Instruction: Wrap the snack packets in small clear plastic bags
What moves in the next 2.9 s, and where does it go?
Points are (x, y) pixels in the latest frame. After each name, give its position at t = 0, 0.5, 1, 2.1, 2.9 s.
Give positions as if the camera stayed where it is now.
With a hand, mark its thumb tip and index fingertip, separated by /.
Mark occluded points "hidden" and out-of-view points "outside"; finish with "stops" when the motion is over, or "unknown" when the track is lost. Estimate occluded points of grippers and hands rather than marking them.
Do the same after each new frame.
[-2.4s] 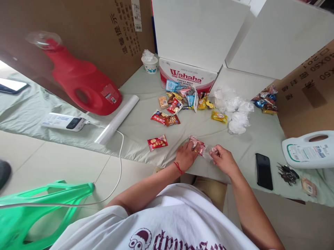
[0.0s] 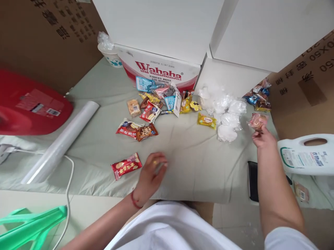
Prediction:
pink-red snack bundle in clear plastic: (257, 122) (255, 105) stops
red snack packet: (127, 166) (127, 166) (125, 166) (166, 127) (166, 127)
left hand: (165, 164)/(167, 163) (141, 177)/(146, 173) (133, 167)/(120, 156) (111, 123)/(118, 126) unknown
right hand: (265, 122)/(260, 125) (251, 100)/(248, 103) (240, 134)/(244, 140) (193, 131)/(197, 123) (194, 146)/(195, 144)

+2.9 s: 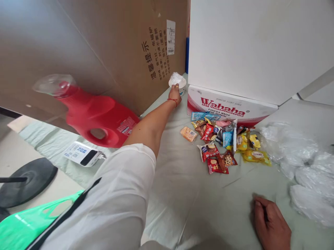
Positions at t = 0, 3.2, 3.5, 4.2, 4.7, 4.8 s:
clear plastic wrap sheet: hidden hidden (317, 207) (305, 200) (282, 232) (299, 239)
crumpled clear plastic wad: hidden hidden hidden hidden (237, 202) (248, 188)
right hand: (256, 205)/(254, 199) outside outside (318, 215)/(308, 206) (291, 243)/(286, 232) outside/(309, 246)

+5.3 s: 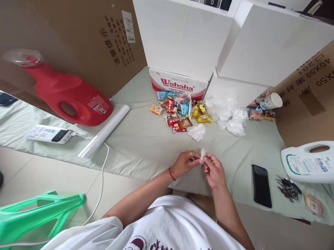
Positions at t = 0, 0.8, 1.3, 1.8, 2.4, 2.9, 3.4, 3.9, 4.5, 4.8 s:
clear plastic wrap sheet: (202, 156) (197, 154) (196, 158) (194, 160) (194, 160) (200, 158) (208, 166) (210, 162) (210, 172) (214, 168)
left hand: (203, 160)/(201, 161) (191, 153)/(187, 156) (192, 155)/(190, 159) (184, 144)/(180, 151) (193, 159)/(186, 154) (184, 145)/(186, 150) (195, 154)/(192, 156) (196, 151)/(194, 153) (203, 165)/(198, 160) (208, 164)/(205, 156)
right hand: (204, 157)/(203, 156) (208, 156)/(208, 158) (200, 161)/(199, 154) (208, 156)/(208, 156) (204, 154)/(203, 155) (212, 156)/(212, 158) (218, 161)/(219, 165) (222, 159)/(222, 158) (222, 158)/(222, 159) (213, 158)/(212, 158)

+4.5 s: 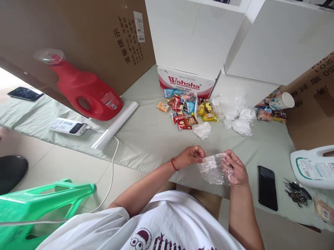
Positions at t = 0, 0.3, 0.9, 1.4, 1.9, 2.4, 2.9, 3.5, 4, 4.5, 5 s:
clear plastic wrap sheet: (214, 169) (218, 165) (204, 152) (202, 148) (207, 162) (208, 157) (212, 154) (206, 155) (210, 149) (211, 156) (212, 160)
left hand: (207, 162)/(203, 157) (212, 162)/(210, 153) (199, 147)/(197, 149) (194, 144)/(191, 148) (186, 151)/(189, 148) (195, 151)/(192, 149) (188, 144)/(185, 144) (179, 134)/(173, 140) (200, 151)/(191, 151) (210, 153)/(208, 152) (210, 157)/(206, 156)
right hand: (227, 156)/(226, 157) (217, 155)/(217, 156) (211, 159)/(211, 156) (212, 156)/(211, 154) (221, 151)/(220, 154) (228, 151)/(226, 154) (236, 152)/(234, 153) (227, 147)/(226, 149) (215, 154)/(212, 154) (211, 158)/(209, 159) (220, 157)/(218, 159)

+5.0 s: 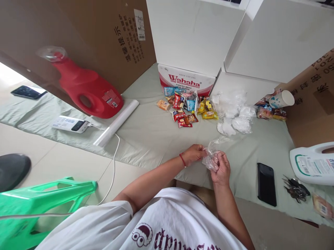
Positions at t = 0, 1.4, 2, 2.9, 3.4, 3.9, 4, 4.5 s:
brown snack packet: (192, 119) (192, 119) (192, 119) (192, 119) (190, 118) (192, 145) (186, 149) (187, 146)
clear plastic wrap sheet: (212, 156) (196, 153) (193, 153) (188, 155) stops
left hand: (209, 154)/(205, 152) (183, 155)/(186, 158) (181, 142)/(184, 133) (177, 144)/(177, 135) (179, 146)/(177, 135) stops
right hand: (219, 153)/(217, 156) (211, 137)/(211, 140) (202, 143)/(198, 139) (180, 175)/(172, 176) (193, 121)/(188, 114) (193, 139)/(190, 138) (186, 146)/(183, 145) (189, 141)/(187, 144)

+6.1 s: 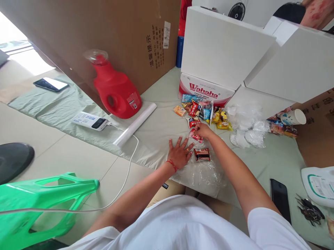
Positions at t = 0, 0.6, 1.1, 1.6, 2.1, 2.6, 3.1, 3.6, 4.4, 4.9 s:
red snack packet: hidden (198, 152) (202, 154) (204, 155) (204, 155) (203, 154) (206, 154) (205, 153) (200, 152) (200, 152)
clear plastic wrap sheet: (205, 167) (205, 167) (205, 167) (205, 167) (204, 163) (200, 166) (204, 166) (206, 162) (200, 154) (203, 155)
left hand: (192, 152)/(194, 144) (192, 152)/(193, 143) (192, 152)/(193, 143) (191, 151)/(192, 142) (186, 151)/(184, 137) (175, 149)/(178, 149) (202, 161)/(205, 162) (199, 159)/(205, 160) (194, 158)/(193, 148) (188, 146)/(188, 144)

